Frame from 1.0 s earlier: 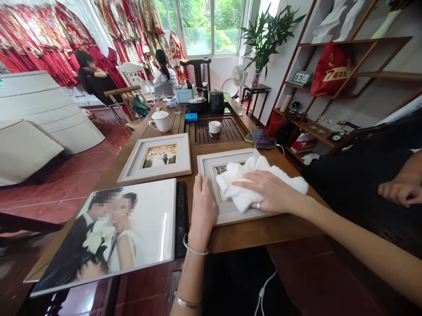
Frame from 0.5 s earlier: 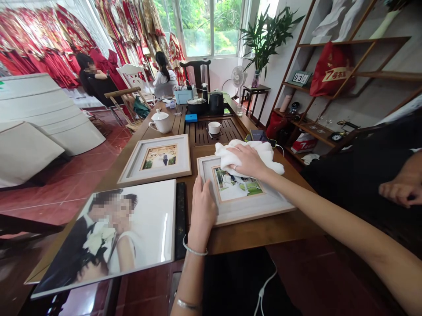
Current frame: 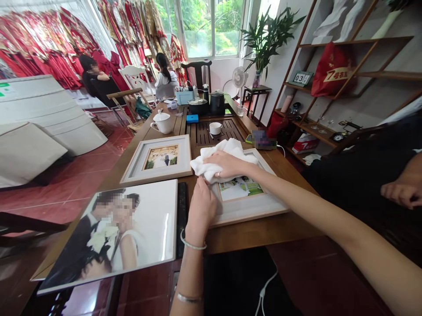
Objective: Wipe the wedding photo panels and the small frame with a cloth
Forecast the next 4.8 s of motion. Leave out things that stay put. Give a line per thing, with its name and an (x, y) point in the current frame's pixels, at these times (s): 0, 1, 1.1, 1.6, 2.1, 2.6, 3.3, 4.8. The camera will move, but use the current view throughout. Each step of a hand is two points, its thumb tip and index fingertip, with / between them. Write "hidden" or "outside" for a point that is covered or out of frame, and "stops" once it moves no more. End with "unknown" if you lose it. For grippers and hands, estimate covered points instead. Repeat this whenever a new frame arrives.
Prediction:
white cloth: (221, 161) (260, 211) (274, 206) (280, 181) (277, 181) (264, 159) (240, 175) (262, 170)
left hand: (205, 191)/(210, 181) (216, 183)/(211, 178) (216, 186)/(209, 176) (211, 192)/(209, 177) (207, 199)/(208, 176) (205, 199)/(207, 178) (206, 199)/(209, 179) (208, 195)/(207, 177)
right hand: (216, 175)/(203, 167) (265, 242)/(237, 237) (277, 235)/(247, 228) (282, 184)/(267, 169) (264, 197)/(244, 185) (257, 159)/(251, 146) (237, 192)/(217, 186) (244, 172)/(235, 160)

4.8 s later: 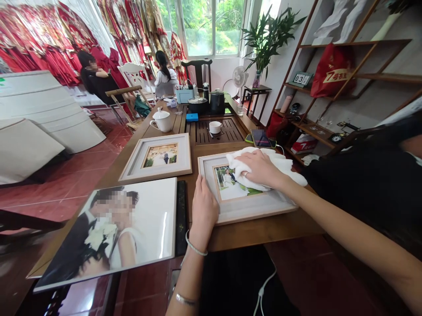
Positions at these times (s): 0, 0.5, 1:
white cloth: (261, 169) (249, 184) (256, 163)
right hand: (243, 171)/(234, 160) (252, 202)/(231, 200) (245, 167)/(236, 154)

